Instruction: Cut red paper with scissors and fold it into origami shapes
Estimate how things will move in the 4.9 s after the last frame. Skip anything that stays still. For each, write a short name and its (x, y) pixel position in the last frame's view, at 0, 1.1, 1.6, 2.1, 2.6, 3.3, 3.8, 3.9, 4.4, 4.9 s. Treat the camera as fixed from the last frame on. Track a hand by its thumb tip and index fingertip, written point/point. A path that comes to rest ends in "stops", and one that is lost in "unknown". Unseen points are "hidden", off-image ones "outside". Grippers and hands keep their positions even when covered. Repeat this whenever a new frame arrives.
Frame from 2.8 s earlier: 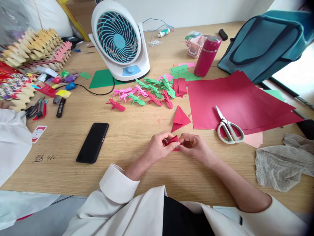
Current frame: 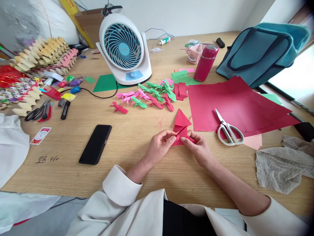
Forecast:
folded red paper triangle: (181, 137) (189, 138) (183, 136) (178, 141) (177, 145) (176, 146) (175, 142) (175, 142) (176, 147) (177, 148)
left hand: (176, 136)/(177, 137) (176, 141)/(174, 145) (172, 138)/(170, 142) (175, 142)/(175, 143) (174, 144)/(174, 147) (175, 146)/(171, 148) (174, 142)/(170, 144) (173, 141)/(169, 143) (175, 145)/(172, 147) (173, 141)/(170, 143)
right hand: (181, 138)/(183, 141) (178, 140)/(180, 142) (186, 133)/(190, 137) (178, 141)/(181, 143) (178, 143)/(179, 145) (180, 146)/(182, 146) (179, 151)/(185, 155) (180, 151)/(186, 156) (180, 145)/(180, 144) (181, 146)/(182, 147)

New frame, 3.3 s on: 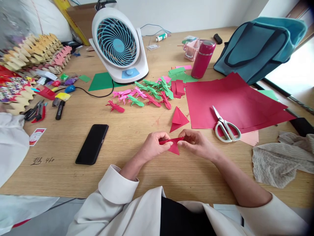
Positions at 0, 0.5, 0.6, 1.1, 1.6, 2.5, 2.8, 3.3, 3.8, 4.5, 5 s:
left hand: (172, 144)/(169, 146) (171, 140)/(167, 142) (171, 139)/(166, 141) (173, 143)/(170, 145) (171, 139)/(168, 142) (163, 130)/(165, 131) (168, 135)/(167, 135) (163, 137)/(165, 133) (163, 136)/(165, 133) (169, 144)/(176, 141) (172, 154)/(181, 145)
right hand: (178, 144)/(180, 145) (177, 149)/(183, 153) (177, 150)/(184, 154) (178, 143)/(178, 142) (178, 144)/(180, 145) (180, 138)/(178, 142) (180, 139)/(177, 138) (178, 141)/(172, 140) (174, 150)/(173, 144) (183, 143)/(185, 147) (191, 132)/(192, 137)

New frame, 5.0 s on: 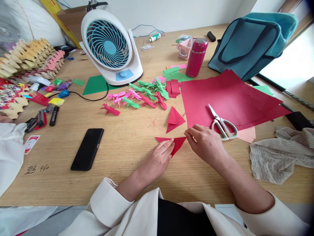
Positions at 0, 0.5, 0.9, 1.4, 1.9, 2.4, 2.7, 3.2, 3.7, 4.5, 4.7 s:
folded red paper triangle: (175, 144) (177, 145) (175, 150) (175, 152) (174, 152) (167, 137) (171, 141) (168, 142) (165, 138) stops
left hand: (169, 155)/(178, 145) (172, 150)/(178, 146) (176, 150)/(172, 143) (173, 149)/(172, 151) (172, 149)/(171, 153) (175, 141)/(176, 139) (172, 141)/(172, 142) (170, 143)/(171, 143) (166, 138)/(165, 139) (170, 141)/(168, 143) (166, 139)/(165, 141)
right hand: (187, 132)/(188, 136) (184, 135)/(182, 137) (182, 146)/(180, 141) (180, 148)/(179, 147) (177, 148)/(178, 148) (176, 140)/(178, 141) (176, 143)/(176, 145) (181, 144)/(180, 144) (185, 137)/(185, 139) (179, 143)/(179, 145) (180, 142)/(179, 144)

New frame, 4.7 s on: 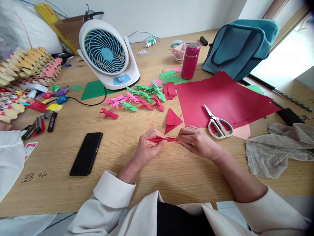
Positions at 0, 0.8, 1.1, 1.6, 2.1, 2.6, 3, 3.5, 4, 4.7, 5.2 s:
folded red paper triangle: (163, 140) (160, 146) (165, 149) (166, 151) (168, 145) (166, 140) (168, 142) (168, 146) (168, 148) (164, 140) (165, 138)
left hand: (165, 140)/(163, 142) (162, 143)/(166, 142) (164, 145)/(170, 145) (166, 147)/(174, 146) (172, 146)/(169, 130) (170, 142)/(163, 132) (173, 144)/(168, 141) (175, 147)/(171, 145) (174, 149)/(172, 146) (170, 141)/(167, 135) (169, 140)/(166, 136)
right hand: (178, 142)/(177, 144) (181, 130)/(180, 138) (178, 138)/(173, 136) (176, 141)/(172, 134) (175, 142)/(172, 134) (175, 142)/(171, 137) (173, 141)/(174, 143) (174, 138)/(178, 140) (178, 133)/(183, 137) (181, 127)/(178, 131) (167, 149)/(173, 154)

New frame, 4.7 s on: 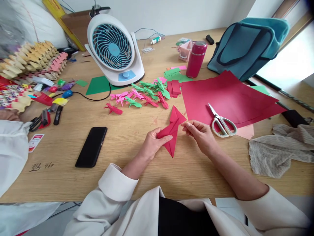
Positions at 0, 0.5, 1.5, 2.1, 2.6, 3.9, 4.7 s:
folded red paper triangle: (170, 134) (171, 133) (149, 123) (148, 127) (140, 126) stops
folded red paper triangle: (177, 115) (177, 115) (177, 115) (174, 117) (171, 130) (174, 136) (172, 137)
left hand: (174, 137)/(171, 131) (174, 136)/(170, 132) (150, 124)/(151, 123) (140, 133)/(148, 129) (160, 133)/(168, 127) (168, 138)/(171, 140) (170, 136)/(171, 137)
right hand: (186, 123)/(182, 128) (171, 144)/(176, 150) (180, 130)/(179, 131) (177, 126)/(172, 125) (175, 129)/(175, 130) (171, 138)/(171, 136) (174, 135)/(172, 134)

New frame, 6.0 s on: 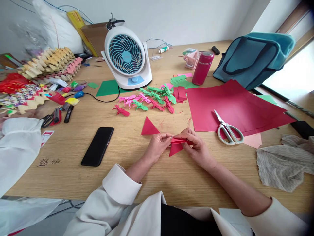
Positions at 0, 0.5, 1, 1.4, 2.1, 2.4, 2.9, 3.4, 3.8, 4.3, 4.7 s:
folded red paper triangle: (177, 144) (177, 146) (179, 145) (180, 144) (175, 134) stops
left hand: (177, 137)/(177, 139) (176, 137)/(178, 139) (178, 140)/(179, 137) (180, 144)/(180, 137) (175, 137)/(171, 129) (175, 137)/(172, 128) (178, 138)/(175, 144) (177, 138)/(173, 144) (177, 138)/(173, 143) (174, 133)/(171, 135) (176, 136)/(173, 139)
right hand: (181, 140)/(174, 138) (182, 142)/(174, 144) (185, 142)/(176, 144) (185, 141)/(177, 144) (185, 135)/(182, 129) (175, 144)/(178, 148) (176, 143)/(180, 148) stops

